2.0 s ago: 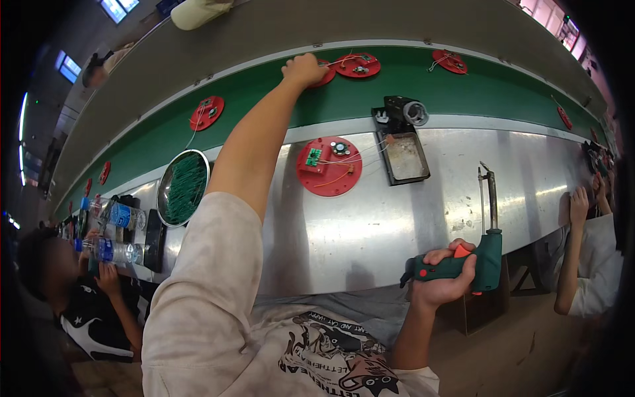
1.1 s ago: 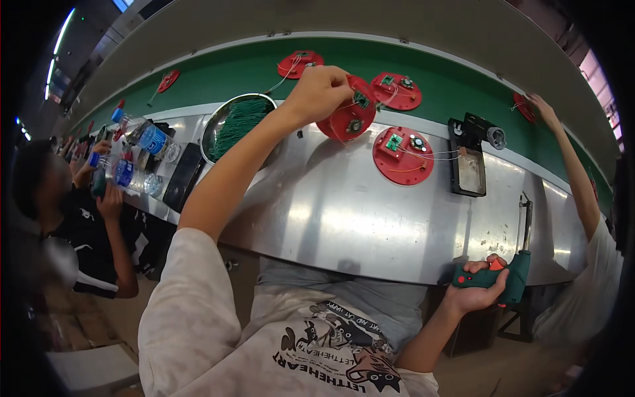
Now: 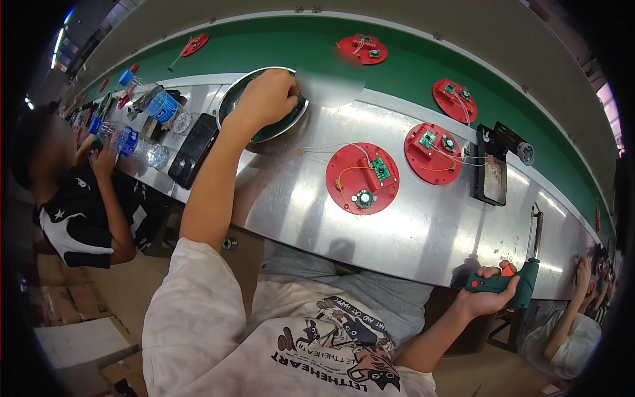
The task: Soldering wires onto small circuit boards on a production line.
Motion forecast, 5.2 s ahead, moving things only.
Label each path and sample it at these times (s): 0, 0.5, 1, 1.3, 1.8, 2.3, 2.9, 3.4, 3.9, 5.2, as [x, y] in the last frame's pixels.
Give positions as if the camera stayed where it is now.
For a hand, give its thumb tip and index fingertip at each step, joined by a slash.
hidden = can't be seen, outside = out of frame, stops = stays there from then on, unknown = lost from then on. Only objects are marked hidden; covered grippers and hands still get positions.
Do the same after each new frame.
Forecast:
green soldering gun: [524, 281] [521, 282] [461, 234] [459, 232] [465, 226] [483, 229] [478, 232] [465, 231] [464, 228] [528, 291]
red disc with circuit board: [362, 179] [362, 179] [362, 179] [362, 179] [362, 179] [362, 179] [362, 179] [362, 179] [362, 179] [379, 62]
short green wire: hidden [342, 97] [375, 171] [374, 171] [373, 169] [373, 170] [374, 170] [375, 171] [375, 170] hidden
left hand: [291, 97]/[293, 92] [332, 109]/[338, 100] [367, 179]/[368, 173] [367, 181]/[363, 178] [367, 181]/[359, 181] [366, 181]/[359, 180] [363, 183]/[370, 169] [363, 183]/[364, 179] [363, 185]/[363, 181] [418, 80]/[409, 51]
right hand: [517, 279]/[508, 265] [512, 285]/[505, 265] [442, 253]/[444, 223] [437, 251]/[438, 226] [446, 243]/[444, 218] [466, 244]/[465, 216] [458, 246]/[460, 216] [444, 247]/[446, 219] [446, 246]/[443, 220] [522, 288]/[515, 272]

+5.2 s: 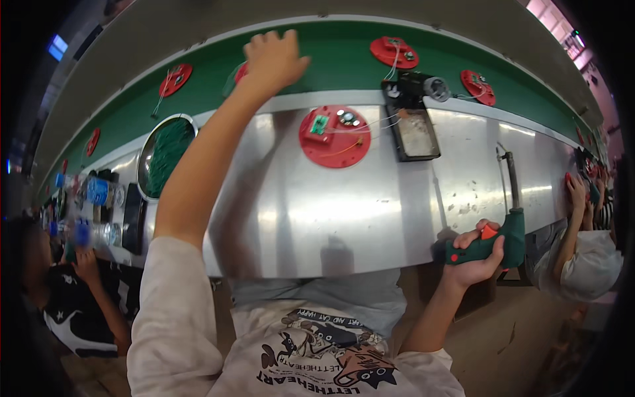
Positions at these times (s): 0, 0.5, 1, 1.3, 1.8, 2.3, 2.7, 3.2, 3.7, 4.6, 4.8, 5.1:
green soldering gun: [511, 238] [503, 243] [510, 243] [512, 236] [512, 233] [508, 239] [404, 260] [410, 266] [405, 262] [429, 249] [424, 245] [420, 251]
red disc with circuit board: [246, 75] [289, 58] stops
red disc with circuit board: [394, 53] [377, 57] [286, 202] [292, 208] stops
short green wire: hidden hidden hidden hidden [182, 136] [179, 120] [284, 203] [293, 209] [294, 208] [293, 206] [293, 205] [280, 208]
left hand: [307, 69]/[290, 45] [377, 54]/[362, 42] [285, 186]/[315, 160] [223, 153]/[228, 140] [178, 140]/[179, 135] [171, 136]/[175, 124] [275, 209]/[275, 201] [285, 216]/[283, 212] [285, 213]/[282, 210] [284, 215]/[283, 209] [284, 216]/[284, 210] [267, 207]/[267, 200]
right hand: [502, 238]/[487, 223] [495, 242]/[485, 226] [502, 239]/[486, 226] [504, 233]/[488, 220] [505, 229]/[487, 217] [494, 239]/[477, 223] [378, 279]/[383, 243] [386, 285]/[386, 254] [382, 282]/[383, 247] [408, 270]/[408, 234] [405, 267]/[405, 233] [399, 270]/[402, 234]

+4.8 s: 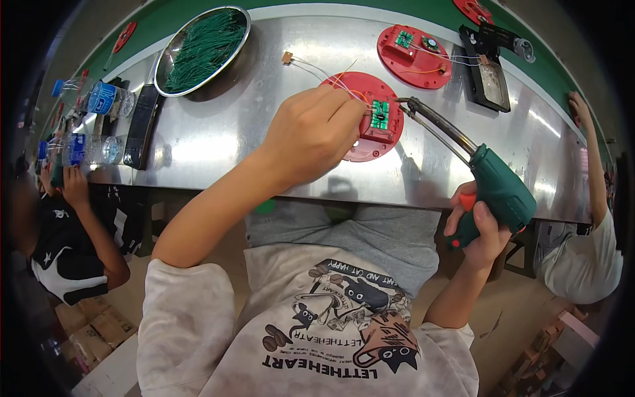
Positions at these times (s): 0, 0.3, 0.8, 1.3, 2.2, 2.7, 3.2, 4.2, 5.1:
green soldering gun: [500, 186] [494, 191] [483, 197] [484, 192] [549, 204] [529, 207] [474, 205] [484, 203] [542, 212]
red disc with circuit board: [360, 116] [360, 116] [360, 116] [360, 116] [371, 117] [367, 119] [365, 118] [365, 118] [383, 116]
left hand: [353, 121]/[357, 112] [339, 104]/[342, 95] [351, 121]/[355, 112] [352, 122]/[360, 113] [358, 105]/[374, 75] [351, 130]/[355, 122] [348, 125]/[358, 116] [352, 126]/[362, 116] [364, 138]/[388, 84]
right hand: [481, 204]/[478, 169] [474, 206]/[475, 170] [461, 216]/[460, 180] [463, 212]/[457, 185] [534, 208]/[519, 191] [515, 217]/[500, 191] [450, 222]/[448, 195] [461, 221]/[458, 190] [527, 217]/[518, 194]

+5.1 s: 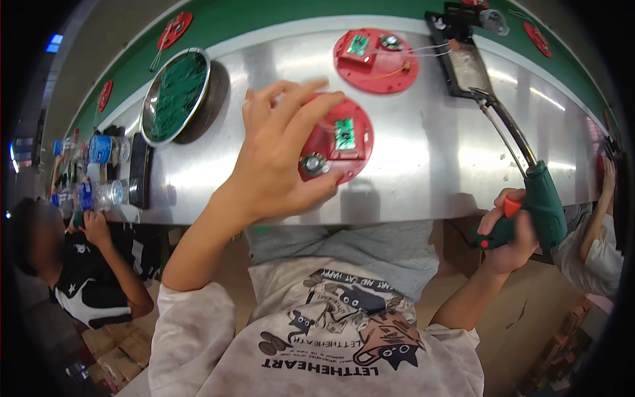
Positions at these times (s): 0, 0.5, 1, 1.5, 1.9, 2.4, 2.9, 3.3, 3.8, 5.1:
green soldering gun: [543, 205] [556, 215] [550, 216] [560, 207] [567, 197] [568, 200] [491, 200] [479, 194] [482, 188] [484, 188]
red disc with circuit board: [330, 139] outside stops
red disc with circuit board: outside outside outside [332, 49] [332, 123] stops
short green wire: hidden hidden hidden hidden hidden [187, 65] [324, 113] [334, 117] stops
left hand: [326, 160]/[333, 101] outside outside [309, 34]/[315, 17] [208, 75]/[207, 66] [185, 65]/[185, 65] [315, 127]/[312, 120] [323, 129]/[317, 132] [324, 130]/[318, 128] [324, 136]/[325, 123]
right hand: [525, 214]/[513, 188] [549, 213]/[541, 191] [544, 209]/[534, 191] [552, 202]/[540, 187] [562, 192]/[548, 179] [564, 194]/[548, 179] [465, 220]/[469, 176] [446, 220]/[447, 178] [454, 213]/[450, 174] [457, 212]/[456, 166]

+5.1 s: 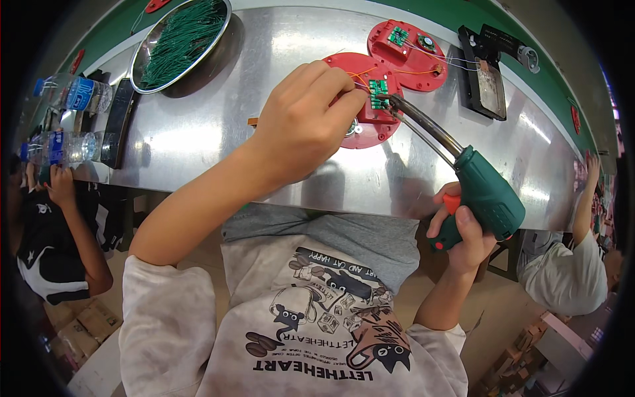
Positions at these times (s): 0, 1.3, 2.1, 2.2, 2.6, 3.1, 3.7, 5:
green soldering gun: [488, 192] [524, 197] [528, 216] [528, 217] [533, 215] [535, 211] [533, 212] [478, 189]
red disc with circuit board: hidden hidden outside outside [342, 104] [346, 111] stops
short green wire: hidden hidden hidden hidden hidden hidden outside [357, 108]
left hand: [349, 112]/[355, 98] [349, 114]/[359, 97] outside outside [345, 75]/[366, 53] [213, 22]/[213, 19] outside [339, 118]/[344, 110]
right hand: [463, 208]/[463, 168] [510, 208]/[490, 186] [522, 215]/[510, 197] [521, 214]/[509, 196] [525, 214]/[512, 196] [528, 207]/[512, 190] [520, 209]/[509, 190] [455, 209]/[452, 172]

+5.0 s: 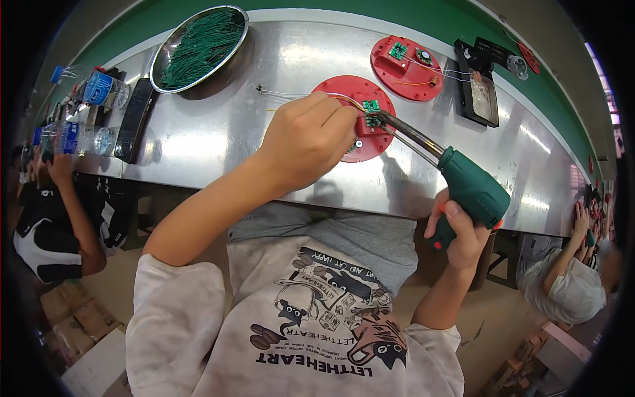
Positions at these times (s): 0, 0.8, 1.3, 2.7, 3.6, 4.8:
green soldering gun: [472, 187] [476, 195] [476, 197] [504, 200] [526, 216] [518, 213]
red disc with circuit board: [353, 118] [353, 118] [353, 118] [353, 118] [383, 87] outside
red disc with circuit board: outside outside outside outside outside [350, 60]
left hand: [347, 123]/[352, 116] [349, 122]/[354, 114] [349, 122]/[359, 106] [349, 128]/[355, 117] [374, 97]/[386, 56] [361, 71]/[377, 36]
right hand: [451, 205]/[448, 173] [454, 210]/[456, 173] [452, 212]/[455, 175] [486, 209]/[476, 183] [515, 217]/[504, 196] [511, 210]/[499, 193]

